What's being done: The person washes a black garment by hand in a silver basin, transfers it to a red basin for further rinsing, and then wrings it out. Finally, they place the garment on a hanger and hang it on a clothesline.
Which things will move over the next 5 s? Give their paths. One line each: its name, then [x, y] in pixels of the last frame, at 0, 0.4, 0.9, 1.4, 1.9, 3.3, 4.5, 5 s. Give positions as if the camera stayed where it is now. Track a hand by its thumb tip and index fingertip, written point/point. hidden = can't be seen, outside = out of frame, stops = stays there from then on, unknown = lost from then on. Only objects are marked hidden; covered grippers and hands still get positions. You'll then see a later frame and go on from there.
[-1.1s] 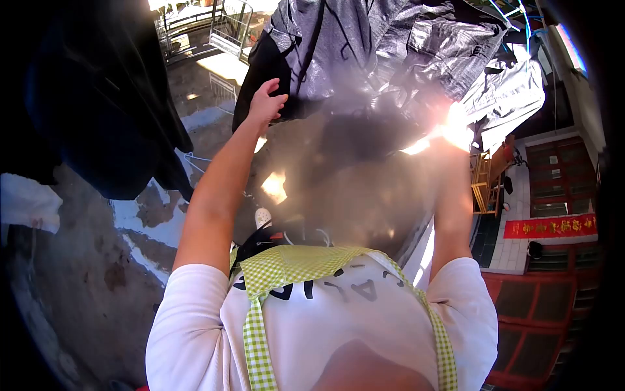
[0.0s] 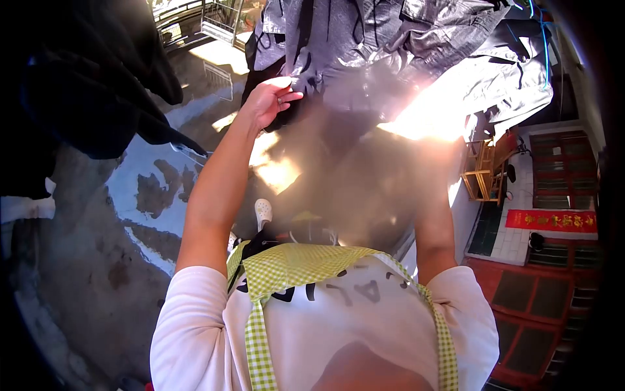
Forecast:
white wire hanger: [191, 155] [191, 155] [191, 155] [191, 155] [191, 155] [249, 191] hidden hidden
wet black garment: [361, 49] [345, 46] [366, 52] [468, 18] stops
left hand: [287, 78]/[290, 81] [281, 77]/[288, 77] [280, 79]/[290, 82] [271, 93]/[267, 98] [259, 228]/[263, 232] [269, 277]/[274, 277] [255, 130]/[242, 159] unknown
right hand: [415, 87]/[419, 86] [289, 84]/[300, 81] [316, 85]/[309, 86] [360, 175]/[362, 172] [305, 193]/[301, 195] [260, 202]/[261, 200] unknown

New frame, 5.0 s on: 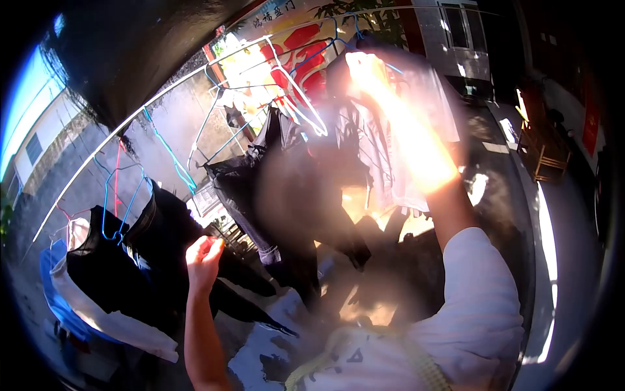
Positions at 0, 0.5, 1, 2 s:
left hand: [218, 240]/[219, 244] [196, 156]/[186, 144] [217, 149]/[217, 135] [214, 248]/[213, 248]
right hand: [345, 60]/[348, 57] [357, 82]/[358, 78] [336, 69]/[337, 72] [407, 52]/[414, 50]

